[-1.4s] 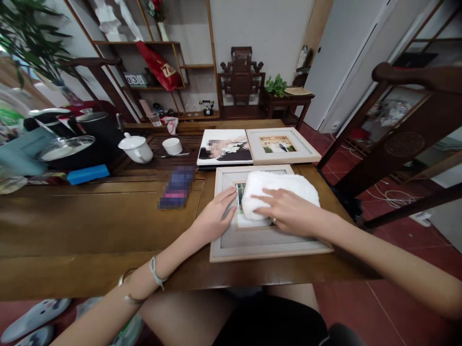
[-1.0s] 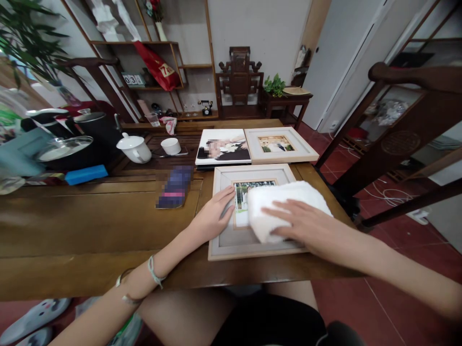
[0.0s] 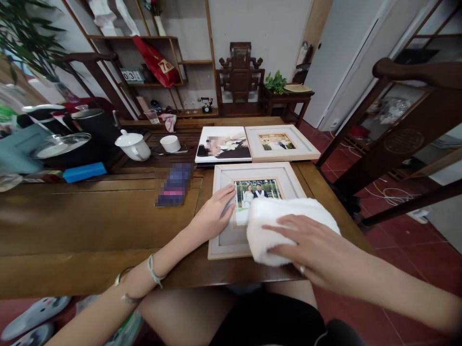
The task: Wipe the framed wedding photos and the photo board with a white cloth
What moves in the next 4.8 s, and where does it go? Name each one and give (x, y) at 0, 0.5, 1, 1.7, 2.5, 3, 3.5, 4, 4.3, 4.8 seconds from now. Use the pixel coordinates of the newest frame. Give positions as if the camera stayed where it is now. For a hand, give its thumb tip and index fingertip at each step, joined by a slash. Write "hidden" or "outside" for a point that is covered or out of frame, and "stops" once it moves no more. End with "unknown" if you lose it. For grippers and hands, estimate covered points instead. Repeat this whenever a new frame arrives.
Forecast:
white cloth: (290, 229) (279, 170) (285, 241) (274, 186) (266, 219) (299, 189) (242, 169) (284, 169) (293, 186) (286, 190)
left hand: (236, 205)/(240, 193) (235, 204)/(240, 192) (235, 205)/(240, 192) (235, 204)/(239, 192) (228, 200)/(237, 189) (235, 205)/(242, 198) stops
right hand: (300, 252)/(267, 250) (278, 186)/(257, 184) (291, 269)/(259, 270) (275, 204)/(251, 203) (258, 250)/(239, 244) (293, 193)/(275, 188) (237, 182)/(222, 182) (284, 181)/(264, 184) (293, 196)/(272, 198) (287, 209)/(264, 206)

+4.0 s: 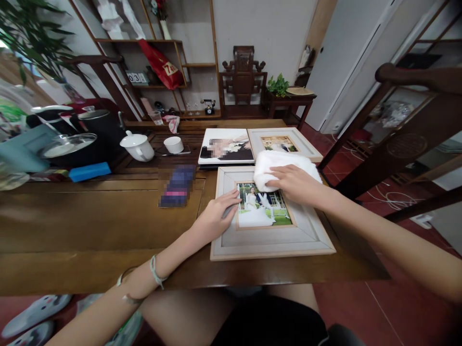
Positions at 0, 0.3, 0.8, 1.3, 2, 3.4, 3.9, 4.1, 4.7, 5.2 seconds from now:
white cloth: (287, 172) (295, 189) (288, 193) (285, 189) (289, 176) (273, 204) (284, 196) (281, 172) (258, 245) (299, 190)
left hand: (239, 207)/(245, 202) (238, 207)/(244, 202) (238, 207)/(243, 201) (238, 206)/(243, 201) (238, 207)/(243, 201) (237, 207)/(246, 202) (238, 207)/(244, 201) (237, 205)/(243, 198) (230, 198)/(238, 190) (242, 219)/(246, 205)
right hand: (286, 183)/(266, 186) (295, 199)/(274, 201) (290, 211)/(266, 208) (286, 207)/(264, 206) (288, 194)/(268, 188) (282, 223)/(260, 223) (284, 212)/(260, 213) (277, 186)/(258, 185) (239, 279)/(233, 276) (288, 194)/(271, 190)

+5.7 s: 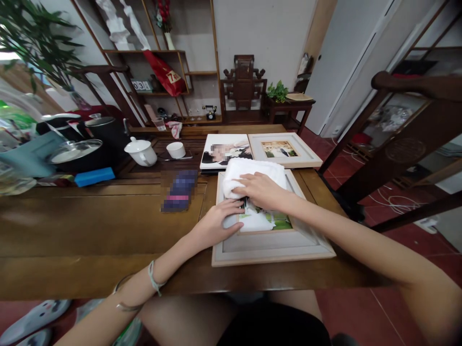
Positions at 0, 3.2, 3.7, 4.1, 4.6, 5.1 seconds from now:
white cloth: (254, 180) (312, 241) stops
framed garden wedding photo: (265, 210) (285, 140) (283, 142) (283, 142) (286, 140) (288, 139)
left hand: (243, 224)/(246, 213) (258, 136)/(252, 135) unknown
right hand: (248, 192)/(235, 193) (314, 148)/(315, 152) (313, 150)/(315, 153) (313, 151)/(314, 153) (313, 151)/(308, 143) (312, 162)/(308, 155)

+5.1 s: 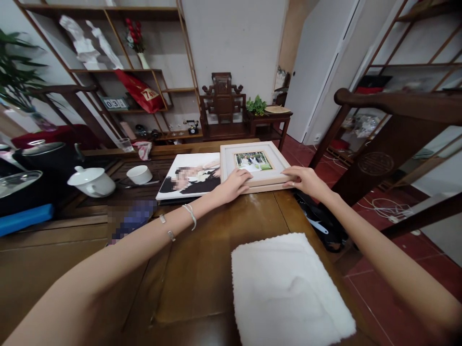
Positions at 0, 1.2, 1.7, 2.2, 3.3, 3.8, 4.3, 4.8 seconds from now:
white cloth: (286, 288) (286, 288) (287, 286) (284, 269) hidden hidden (268, 234) (269, 233)
white wedding portrait photo board: (191, 175) (191, 175) (192, 174) (192, 172) (180, 279) (219, 261) (226, 251) (227, 253)
left hand: (248, 186)/(254, 180) (170, 185)/(155, 187) unknown
right hand: (284, 184)/(280, 176) (278, 232)/(263, 214) outside (297, 332)/(272, 333) unknown

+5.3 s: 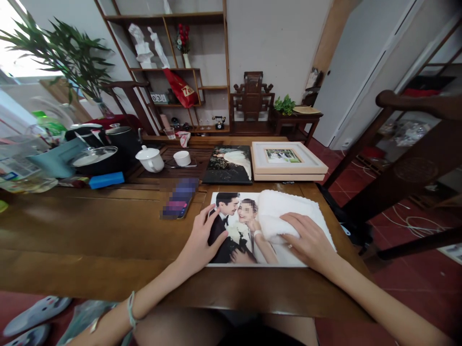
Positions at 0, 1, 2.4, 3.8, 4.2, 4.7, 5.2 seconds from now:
white cloth: (295, 219) (291, 213) (286, 202) (278, 232) (276, 206) (274, 255) (271, 205)
left hand: (225, 231)/(223, 208) (234, 222)/(233, 204) (233, 223)/(233, 204) (225, 216)/(232, 202) stops
right hand: (289, 234)/(282, 237) (289, 226)/(279, 228) (280, 217)/(269, 211) (271, 255)/(259, 252) (274, 224)/(258, 219) (270, 283)/(256, 281) (267, 222)/(254, 216)

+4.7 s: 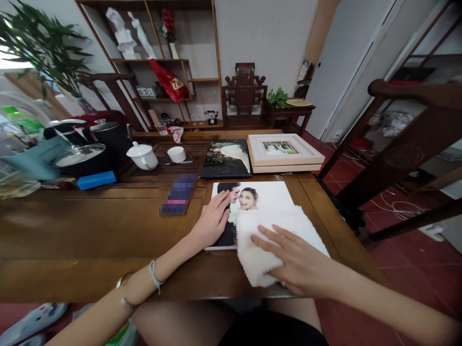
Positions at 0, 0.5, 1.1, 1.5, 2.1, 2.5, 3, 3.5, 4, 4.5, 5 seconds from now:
white cloth: (279, 243) (273, 195) (272, 195) (250, 238) (252, 192) (251, 188) (282, 220) (277, 193) (272, 202) (272, 240) (274, 196)
right hand: (277, 270)/(264, 269) (270, 212)/(256, 208) (258, 216)/(250, 208) (218, 260)/(218, 255) (229, 189)/(232, 193) (238, 192)/(236, 194) (281, 242)/(267, 241) (272, 210)/(261, 206) (271, 221)/(258, 219) (272, 263)/(259, 265) (259, 214)/(250, 206)

